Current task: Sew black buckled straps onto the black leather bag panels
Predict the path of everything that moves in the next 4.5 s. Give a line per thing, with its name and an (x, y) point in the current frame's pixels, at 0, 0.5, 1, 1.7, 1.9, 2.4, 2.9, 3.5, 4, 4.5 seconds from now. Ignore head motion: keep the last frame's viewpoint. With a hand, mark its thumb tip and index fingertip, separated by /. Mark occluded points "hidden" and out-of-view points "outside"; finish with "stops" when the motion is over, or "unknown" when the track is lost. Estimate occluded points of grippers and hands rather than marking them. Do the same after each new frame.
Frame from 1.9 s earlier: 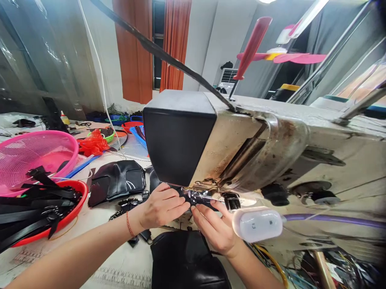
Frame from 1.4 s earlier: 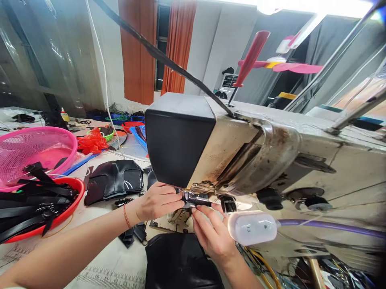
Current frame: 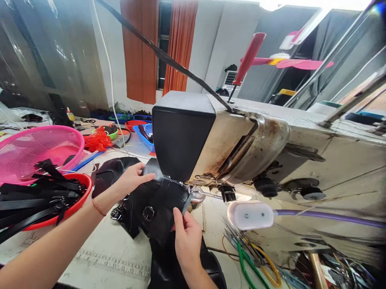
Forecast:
black leather panel with buckled strap: (160, 205) (158, 219) (165, 213) (165, 208) (168, 210) (182, 232) (188, 237) (197, 238) (197, 237) (200, 234)
left hand: (157, 175)/(153, 172) (148, 184)/(137, 175) (163, 250)/(185, 203) (164, 232)/(185, 196) (165, 235)/(185, 195) (193, 265)/(188, 198) (198, 265)/(189, 202) (212, 282)/(191, 209) (206, 276)/(195, 216) (195, 275)/(193, 225)

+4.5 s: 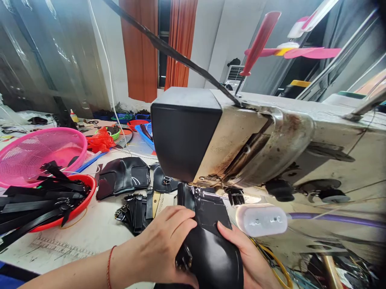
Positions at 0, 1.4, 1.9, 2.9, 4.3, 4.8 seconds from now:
black leather panel with buckled strap: (205, 237) (208, 216) (209, 216) (195, 206) (171, 195) (175, 199)
left hand: (201, 281)/(198, 227) (191, 209)/(201, 206) (188, 208)/(197, 206) (188, 217)/(187, 217) (186, 195)/(191, 195) (177, 169)/(181, 167)

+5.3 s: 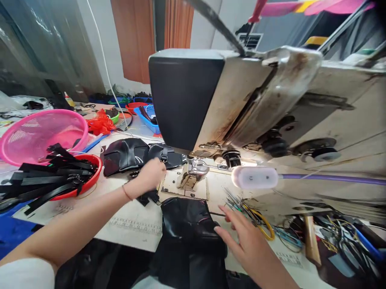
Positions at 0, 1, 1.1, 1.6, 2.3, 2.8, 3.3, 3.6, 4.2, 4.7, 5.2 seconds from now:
black leather bag panel: (189, 223) (197, 210) (197, 209) (199, 204) (200, 202) (200, 199) (200, 199) (199, 197) (195, 190) (200, 185) (197, 184)
left hand: (166, 176)/(165, 174) (194, 172)/(191, 170) (195, 169)/(192, 168) (198, 174)/(197, 168) (197, 172)/(198, 167) (195, 175)/(185, 163) (195, 171)/(188, 162) (193, 170)/(191, 160) (185, 156)/(185, 155) (203, 215)/(198, 177) (186, 197)/(196, 176)
right hand: (218, 229)/(215, 210) (218, 212)/(206, 213) (218, 208)/(205, 208) (220, 201)/(208, 199) (223, 197)/(209, 196) (222, 193)/(213, 188) (220, 184)/(213, 184) (217, 182)/(209, 182) (206, 187)/(204, 180) (200, 186)/(198, 182) (198, 184)/(200, 175)

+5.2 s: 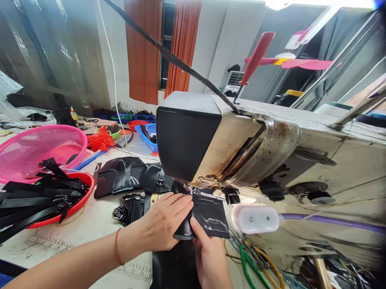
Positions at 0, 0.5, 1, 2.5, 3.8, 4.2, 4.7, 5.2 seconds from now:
black leather bag panel: (194, 214) (193, 211) (194, 206) (196, 213) (194, 209) (195, 206) (193, 205) (192, 203)
black buckled strap: hidden hidden (144, 210) (174, 201) (174, 193) hidden hidden hidden
left hand: (182, 230)/(194, 205) (173, 239)/(175, 205) (130, 211)/(138, 213) (189, 194)/(189, 195) (187, 188)/(191, 184) (182, 202)/(184, 198) (178, 212)/(187, 207) (180, 212)/(187, 214)
right hand: (195, 215)/(197, 203) (234, 203)/(229, 205) (240, 218)/(245, 218) (192, 216)/(190, 228) (189, 209)/(187, 231) (191, 209)/(184, 226) (193, 208)/(187, 206) (191, 215)/(191, 216)

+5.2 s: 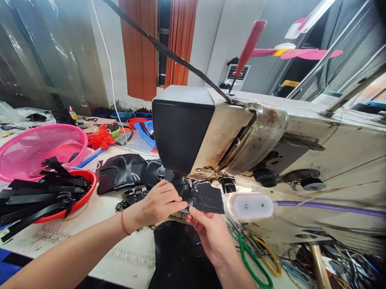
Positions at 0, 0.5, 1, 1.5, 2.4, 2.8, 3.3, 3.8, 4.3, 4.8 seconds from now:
black leather bag panel: (192, 195) (192, 195) (192, 192) (193, 191) (178, 183) (177, 181) (173, 183) (176, 189) (157, 202) (166, 204)
left hand: (180, 204)/(186, 205) (182, 206)/(188, 209) (180, 201)/(187, 204) (183, 196)/(187, 197) (182, 187)/(189, 188) (185, 191)/(189, 188) (187, 190)/(189, 193) (167, 175)/(162, 172) (153, 183)/(143, 170) (166, 204)/(154, 173)
right hand: (190, 206)/(190, 208) (192, 203)/(191, 217) (188, 201)/(191, 216) (191, 193)/(191, 205) (196, 203)/(192, 205) (199, 209)/(195, 210) (225, 196)/(242, 186) (183, 206)/(184, 205) (184, 208)/(182, 220) (190, 198)/(186, 203)

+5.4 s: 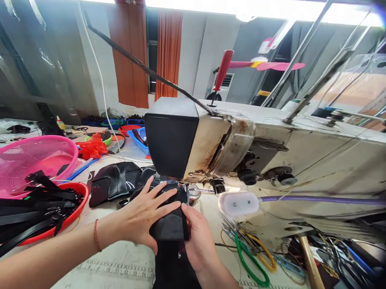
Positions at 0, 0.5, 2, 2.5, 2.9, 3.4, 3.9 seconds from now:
black leather bag panel: (168, 213) (164, 208) (184, 238) (197, 232) (200, 231) (199, 229) (197, 218)
black buckled strap: hidden hidden (183, 220) (194, 232) (194, 241) (194, 237) (190, 225)
left hand: (157, 255)/(180, 204) (153, 239)/(179, 200) (194, 240)/(185, 194) outside/(188, 209) (191, 256)/(194, 219) (177, 250)/(193, 218) (177, 228)/(193, 204)
right hand: (182, 203)/(177, 207) (183, 198)/(176, 200) (197, 208)/(189, 208) (203, 213)/(196, 212) (211, 223)/(207, 219) (212, 224)/(209, 222) (209, 212)/(206, 201)

